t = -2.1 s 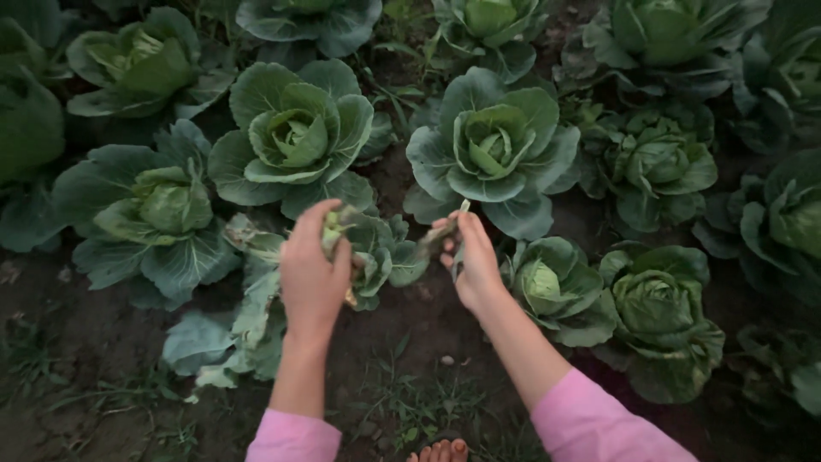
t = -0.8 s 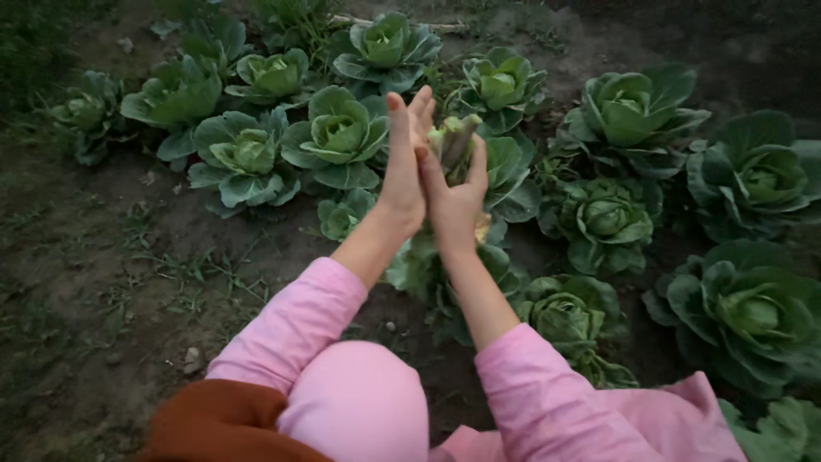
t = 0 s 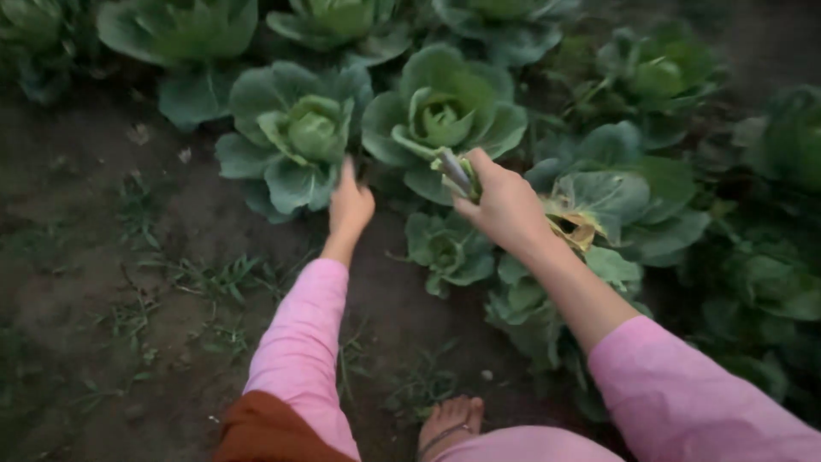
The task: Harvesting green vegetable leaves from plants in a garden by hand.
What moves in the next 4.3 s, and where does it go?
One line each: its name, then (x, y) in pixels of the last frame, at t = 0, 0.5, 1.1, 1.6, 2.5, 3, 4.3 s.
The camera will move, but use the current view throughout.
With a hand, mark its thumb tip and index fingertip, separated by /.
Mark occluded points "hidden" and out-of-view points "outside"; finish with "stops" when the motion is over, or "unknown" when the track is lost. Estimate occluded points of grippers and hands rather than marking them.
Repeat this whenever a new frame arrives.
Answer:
bunch of harvested green leaves: (552, 237) (511, 220) (526, 220) (525, 219) (674, 222) (715, 239) (704, 241)
left hand: (362, 189)/(351, 164) (359, 188)/(362, 169) (363, 175)/(365, 166) (349, 217)/(346, 210) (557, 187)/(566, 168) (506, 140)/(510, 133) (497, 138)/(490, 136)
right hand: (454, 200)/(468, 165) (420, 200)/(430, 172) (428, 205)/(438, 177) (439, 196)/(448, 171) (712, 160)/(799, 124) (817, 196)/outside (784, 199)/(799, 203)

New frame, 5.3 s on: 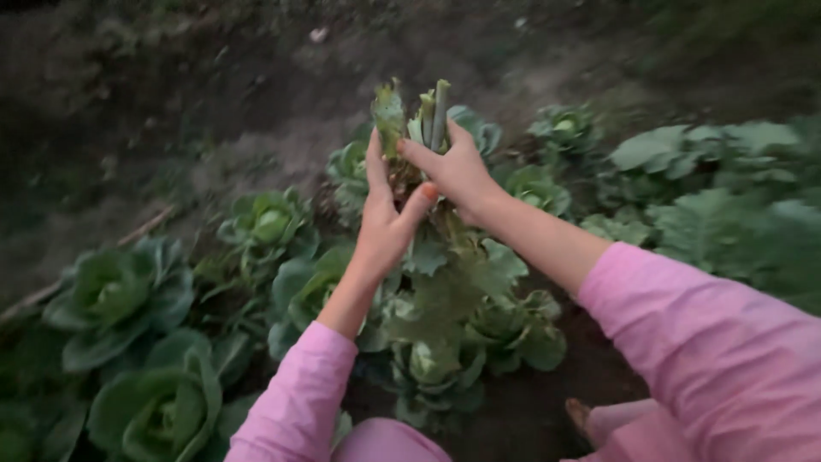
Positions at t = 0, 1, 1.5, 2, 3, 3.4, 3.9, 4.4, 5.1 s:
bunch of harvested green leaves: (434, 218) (531, 230) (498, 263) (383, 257) (390, 333) (388, 333) (390, 334) (408, 295) (444, 271)
left hand: (431, 185)/(378, 126) (549, 203)/(522, 182) (497, 241)/(474, 231) (336, 255)/(324, 265) (426, 299)/(408, 280) (429, 299)/(412, 278) (429, 301)/(411, 279) (437, 269)/(415, 246) (474, 235)/(451, 220)
right hand: (405, 143)/(409, 127) (557, 195)/(523, 194) (519, 254)/(507, 220) (561, 248)/(554, 236) (506, 280)/(493, 288) (485, 287)/(475, 292) (483, 279)/(479, 288) (512, 256)/(508, 258) (504, 246)/(492, 243)

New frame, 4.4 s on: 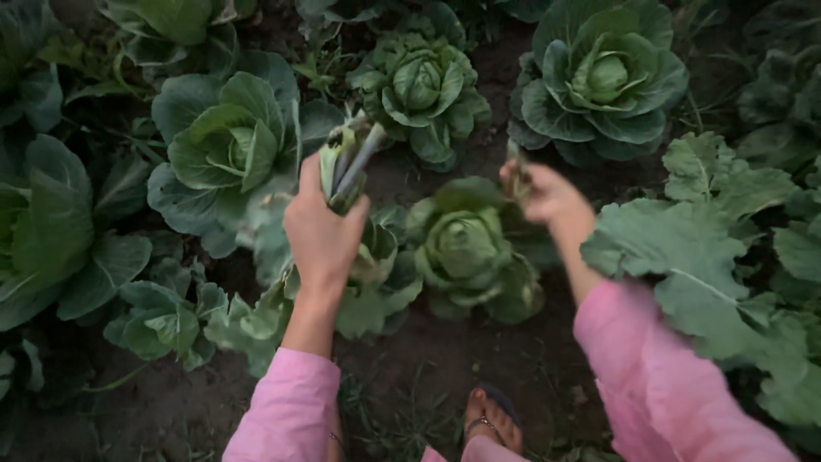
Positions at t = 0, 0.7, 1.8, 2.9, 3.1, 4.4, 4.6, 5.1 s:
bunch of harvested green leaves: (308, 237) (379, 199) (364, 206) (369, 213) (363, 212) (386, 230) (392, 224) (397, 220)
left hand: (365, 197)/(330, 155) (440, 144)/(408, 108) (436, 136)/(407, 96) (436, 149)/(408, 112) (431, 150)/(402, 113) (486, 228)/(497, 166) (491, 235)/(507, 178) (496, 226)/(511, 169)
right hand: (511, 158)/(505, 162) (500, 149)/(485, 139) (604, 140)/(599, 125) (582, 140)/(618, 144) (612, 135)/(630, 133) (684, 160)/(684, 127) (762, 141)/(765, 109) (599, 236)/(619, 223)

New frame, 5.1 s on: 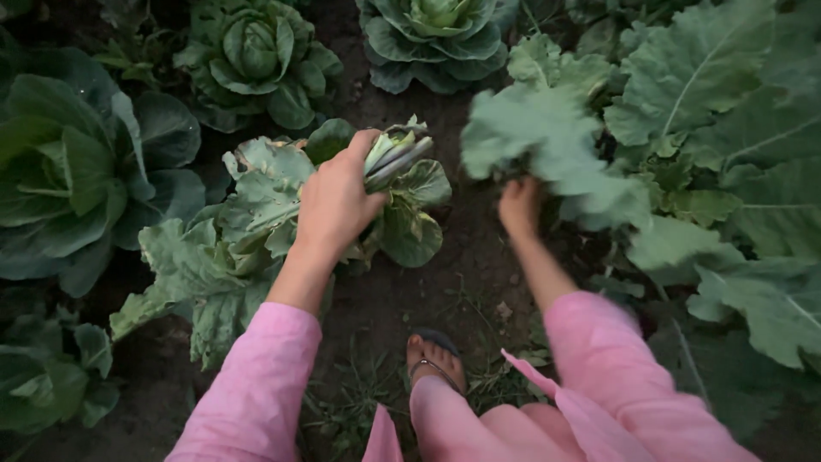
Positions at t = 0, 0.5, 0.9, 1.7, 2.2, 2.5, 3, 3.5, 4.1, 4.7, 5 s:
bunch of harvested green leaves: (269, 218) (267, 218) (268, 223) (276, 221) (295, 222) (289, 224) (292, 207) outside outside outside outside
left hand: (378, 196)/(373, 134) (380, 199)/(371, 135) (377, 201)/(372, 139) (382, 202)/(378, 140) (396, 192)/(377, 122) (393, 195)/(358, 116) (401, 189)/(400, 112) (106, 90)/outside (43, 8)/outside outside outside
right hand: (498, 181)/(511, 164) (507, 152)/(541, 149) (522, 174)/(537, 160) (493, 186)/(498, 167) (438, 181)/(443, 167) (387, 162)/(370, 151) (422, 176)/(405, 156) (416, 112)/(391, 104) outside (475, 11)/(473, 4) (438, 2)/outside

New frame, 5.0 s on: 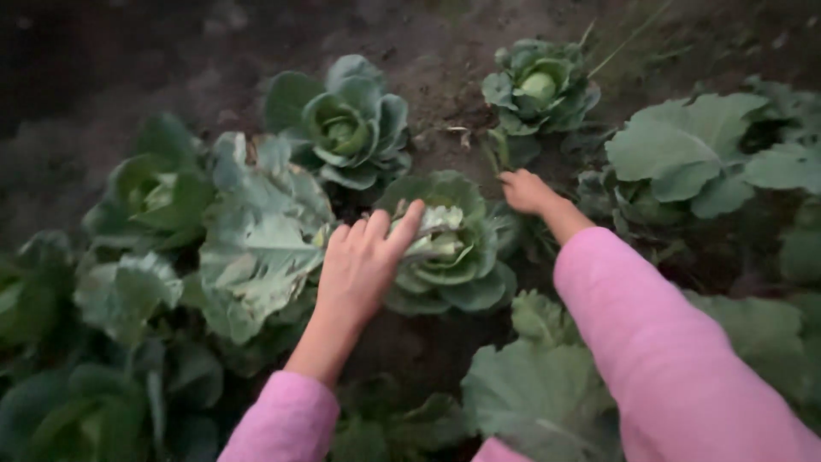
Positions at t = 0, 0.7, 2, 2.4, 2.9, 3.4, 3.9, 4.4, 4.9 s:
bunch of harvested green leaves: (282, 250) (329, 216) (387, 192) (382, 197) (374, 205) (342, 191) (118, 245) outside outside
left hand: (387, 245)/(415, 202) (414, 235)/(432, 188) (471, 205)/(492, 159) (474, 217)/(485, 160) (462, 226)/(476, 167) (427, 201)/(412, 130) (170, 241)/(70, 215) (12, 419)/outside (8, 454)/outside
right hand: (505, 183)/(500, 173) (518, 154)/(519, 140) (630, 121)/(639, 111) (634, 157)/(646, 123) (604, 146)/(608, 129) (645, 80)/(673, 60) (206, 99)/(175, 117) outside outside

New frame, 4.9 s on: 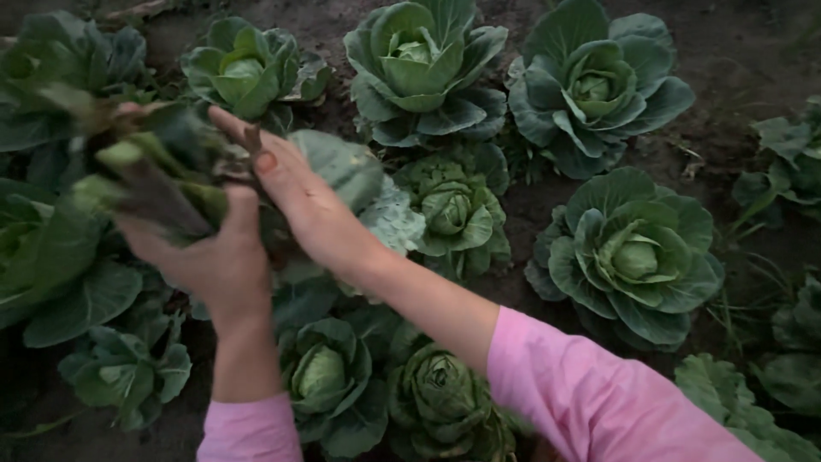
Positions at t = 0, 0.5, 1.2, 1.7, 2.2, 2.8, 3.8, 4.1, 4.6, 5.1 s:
bunch of harvested green leaves: (205, 180) (179, 184) (189, 193) (205, 161) outside (328, 112) (444, 188) (463, 184) (463, 179) (446, 184)
withered cabbage leaf: (312, 80) (312, 80) (312, 80) (312, 80) (312, 80) (312, 80) (312, 80) (312, 80) (320, 70) (319, 127)
left hand: (237, 182)/(123, 150) (190, 200)/(65, 198) (183, 209)/(94, 179) (229, 161)/(141, 109) outside outside (351, 141)/(354, 137) (312, 98)/(316, 65) (322, 91)/(319, 90) (325, 139)/(324, 132)
right hand: (269, 157)/(223, 112) (411, 132)/(420, 132) (429, 106)/(431, 97) (428, 101)/(423, 96) outside (292, 66)/outside (388, 177)/(386, 129) (385, 165)/(387, 117) (383, 166)/(388, 118) (379, 162)/(386, 112)

